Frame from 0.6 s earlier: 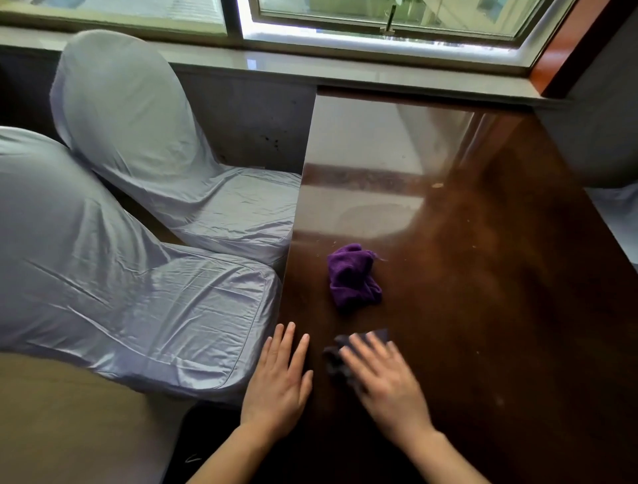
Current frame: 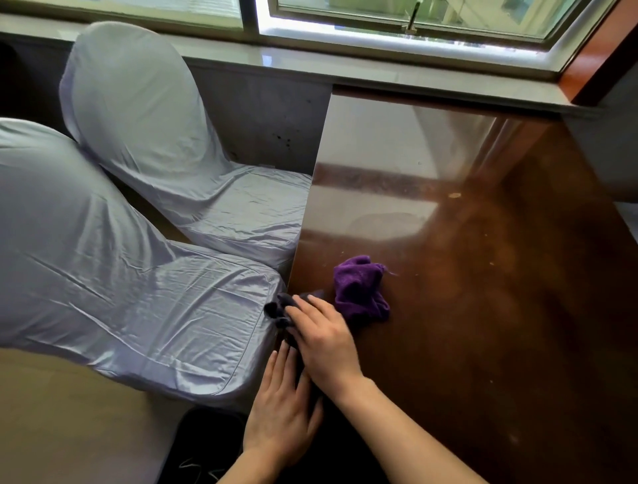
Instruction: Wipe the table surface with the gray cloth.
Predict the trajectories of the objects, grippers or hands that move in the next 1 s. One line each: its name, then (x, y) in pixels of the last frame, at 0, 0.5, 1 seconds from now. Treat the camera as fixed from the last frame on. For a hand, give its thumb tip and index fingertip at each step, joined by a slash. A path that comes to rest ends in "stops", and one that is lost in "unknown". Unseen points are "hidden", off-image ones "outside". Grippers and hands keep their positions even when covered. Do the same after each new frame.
dark gray cloth: (295, 314) (338, 297) (339, 287)
purple cloth: (361, 289) (390, 278) (392, 277)
right hand: (294, 324)/(292, 307) (320, 302)/(320, 283) (322, 297)/(327, 272)

